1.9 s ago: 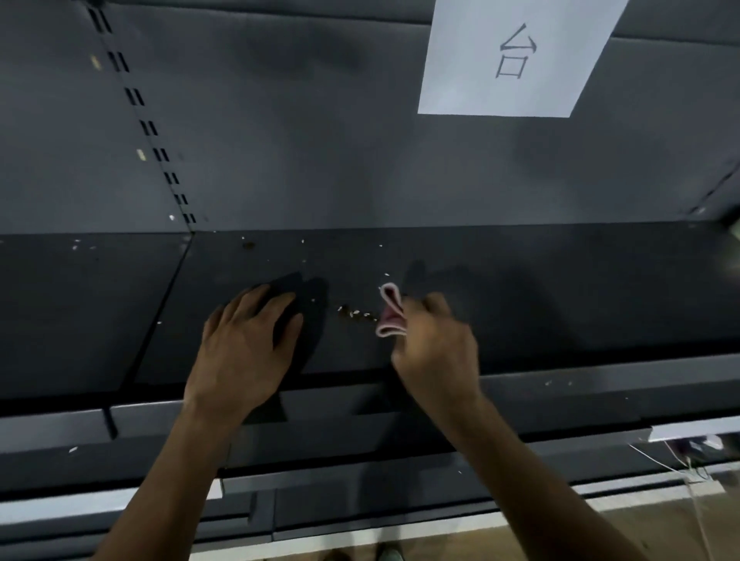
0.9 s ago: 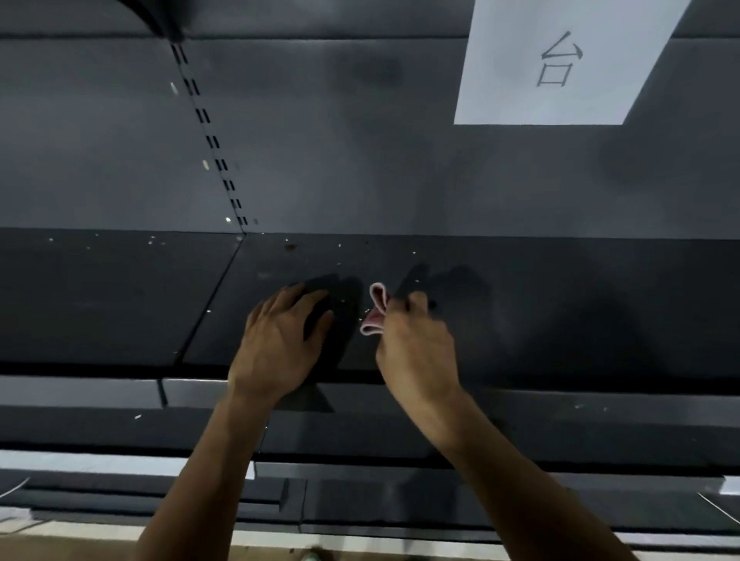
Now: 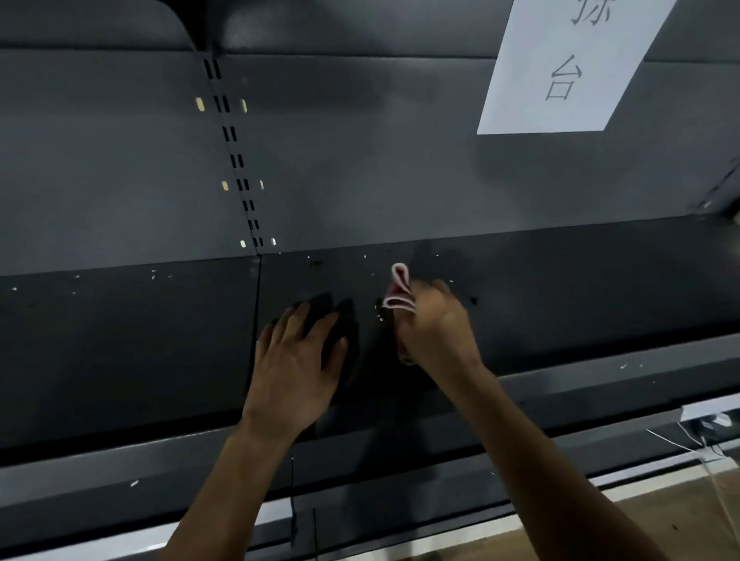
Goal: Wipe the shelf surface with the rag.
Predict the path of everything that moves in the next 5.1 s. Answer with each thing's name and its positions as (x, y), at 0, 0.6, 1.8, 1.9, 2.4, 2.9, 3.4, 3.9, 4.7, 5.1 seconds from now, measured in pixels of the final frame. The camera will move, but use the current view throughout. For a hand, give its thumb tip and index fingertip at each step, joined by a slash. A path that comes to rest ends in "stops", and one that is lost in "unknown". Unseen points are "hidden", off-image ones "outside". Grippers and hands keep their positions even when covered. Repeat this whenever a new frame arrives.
pink rag with white trim: (400, 298) (423, 282) (399, 241) (431, 235) (322, 258) (370, 248) (269, 263) (450, 285) (405, 320) (322, 312)
left hand: (339, 340)/(332, 315) (364, 333)/(350, 299) (374, 338)/(348, 292) (373, 338)/(348, 295) (279, 328)/(268, 296) (276, 327)/(266, 295) (273, 324)/(261, 290) (253, 341)/(254, 293) (245, 344)/(248, 302) (249, 343)/(249, 303)
right hand: (400, 291)/(403, 303) (433, 293)/(433, 289) (400, 245)/(398, 244) (426, 230)/(433, 241) (338, 269)/(323, 249) (369, 254)/(368, 245) (284, 275)/(267, 251) (440, 287)/(451, 291) (398, 316)/(399, 314) (323, 321)/(332, 324)

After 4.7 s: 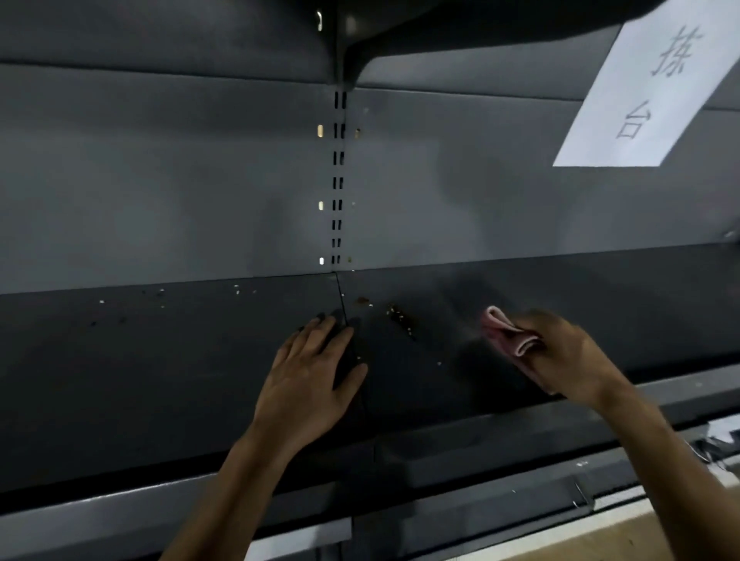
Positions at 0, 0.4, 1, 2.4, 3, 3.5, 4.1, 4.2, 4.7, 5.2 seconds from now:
pink rag with white trim: (509, 339) (419, 330) (515, 395) (390, 327) (365, 296) (383, 348) (476, 326) (449, 324) (445, 296) (404, 281)
left hand: (364, 361)/(352, 319) (363, 360)/(352, 320) (366, 385)/(344, 341) (332, 374)/(325, 342) (333, 370)/(326, 339) (336, 372)/(328, 341) (351, 371)/(333, 340) (352, 371)/(335, 339) (341, 380)/(329, 343) (278, 367)/(278, 330)
right hand: (504, 335)/(499, 333) (421, 339)/(428, 342) (527, 389)/(491, 386) (397, 335)/(401, 334) (375, 309)/(369, 296) (407, 357)/(385, 340) (480, 329)/(482, 323) (457, 327)/(457, 313) (439, 279)/(447, 298) (397, 278)/(404, 288)

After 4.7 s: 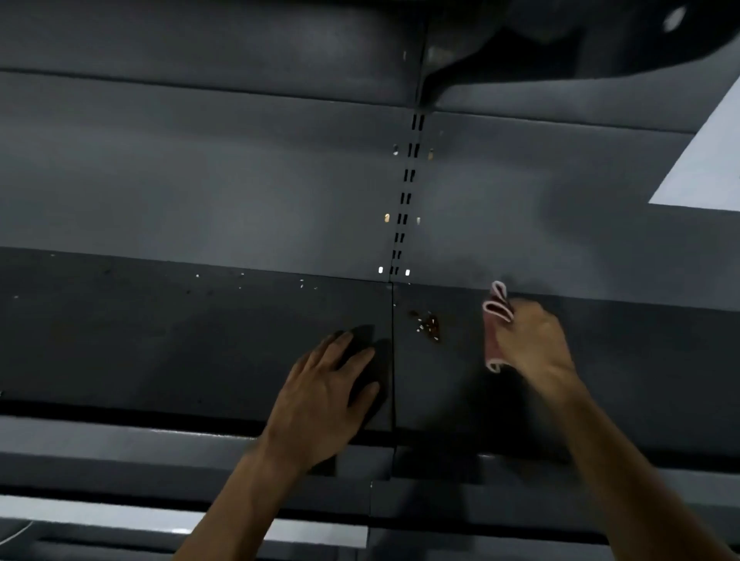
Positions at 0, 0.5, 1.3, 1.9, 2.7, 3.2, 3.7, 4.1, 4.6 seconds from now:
pink rag with white trim: (497, 324) (456, 302) (429, 309) (330, 291) (397, 279) (319, 282) (486, 341) (380, 344) (416, 345)
left hand: (374, 384)/(371, 347) (320, 358)/(328, 325) (326, 360)/(329, 325) (323, 361)/(327, 320) (324, 357)/(327, 319) (324, 358)/(328, 317) (323, 357)/(327, 323) (326, 359)/(329, 323) (312, 371)/(324, 336)
right hand: (494, 306)/(500, 326) (449, 297)/(456, 309) (437, 313)/(451, 309) (323, 283)/(327, 286) (393, 258)/(394, 281) (313, 283)/(318, 278) (482, 339)/(487, 342) (390, 361)/(384, 339) (410, 348)/(414, 340)

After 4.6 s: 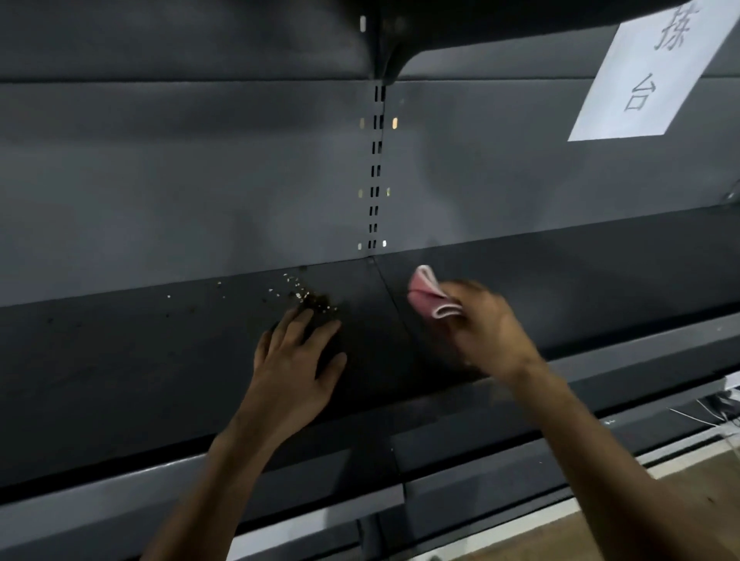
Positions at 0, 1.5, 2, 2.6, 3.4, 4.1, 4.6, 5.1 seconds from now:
pink rag with white trim: (432, 298) (293, 374) (389, 357) (250, 379) (216, 374) (250, 328) (370, 285) (278, 284)
left hand: (341, 351)/(337, 317) (273, 370)/(269, 346) (271, 368)/(263, 342) (219, 379)/(231, 338) (205, 377)/(223, 335) (203, 374)/(224, 336) (210, 369)/(223, 333) (201, 372)/(219, 333)
right hand: (431, 301)/(428, 295) (302, 385)/(301, 378) (401, 360)/(401, 364) (248, 383)/(264, 389) (213, 381)/(224, 380) (258, 340)/(263, 332) (365, 289)/(376, 295) (266, 287)/(277, 287)

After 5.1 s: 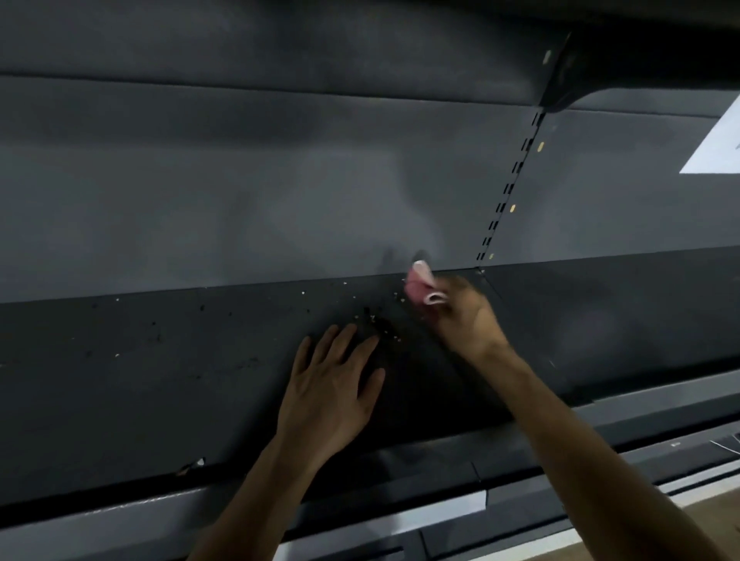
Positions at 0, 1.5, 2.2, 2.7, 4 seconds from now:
pink rag with white trim: (424, 289) (362, 312) (409, 298) (466, 314) (353, 375)
left hand: (380, 368)/(374, 332) (374, 364)/(377, 336) (327, 368)/(325, 343) (324, 367)/(323, 343) (329, 372)/(325, 345)
right hand: (416, 291)/(419, 292) (353, 311)/(373, 326) (411, 305)/(417, 304) (455, 311)/(467, 313) (354, 383)/(358, 378)

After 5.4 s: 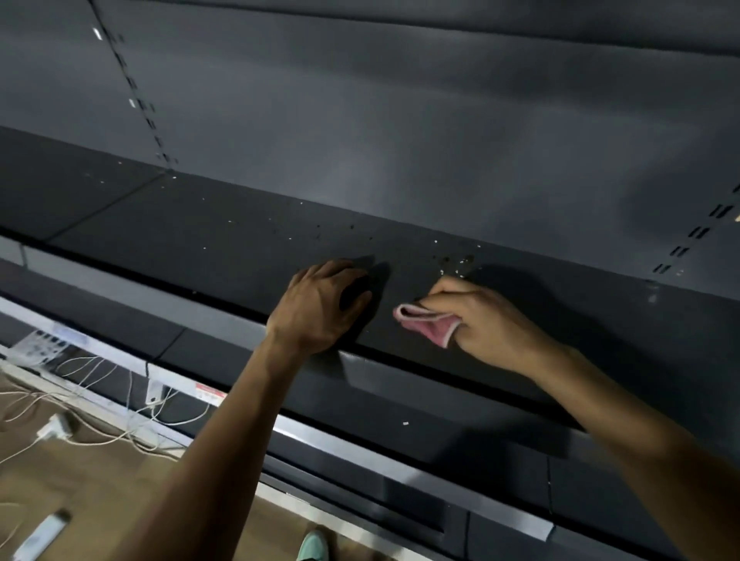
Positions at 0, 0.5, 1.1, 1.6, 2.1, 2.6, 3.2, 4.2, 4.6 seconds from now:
pink rag with white trim: (428, 324) (419, 365) (431, 369) (433, 357) (357, 288) (304, 316) (288, 324) (313, 256) (480, 293)
left hand: (365, 294)/(362, 272) (368, 292)/(365, 268) (364, 289)/(363, 266) (303, 271)/(305, 249) (300, 269)/(304, 249) (293, 266)/(299, 250) (253, 257)/(259, 240) (246, 257)/(258, 239) (285, 256)/(292, 242)
right hand: (443, 328)/(415, 315) (418, 372)/(399, 359) (427, 373)/(406, 364) (413, 364)/(412, 361) (343, 293)/(347, 292) (320, 321)/(303, 309) (283, 322)/(277, 320) (303, 261)/(315, 263) (471, 267)/(488, 307)

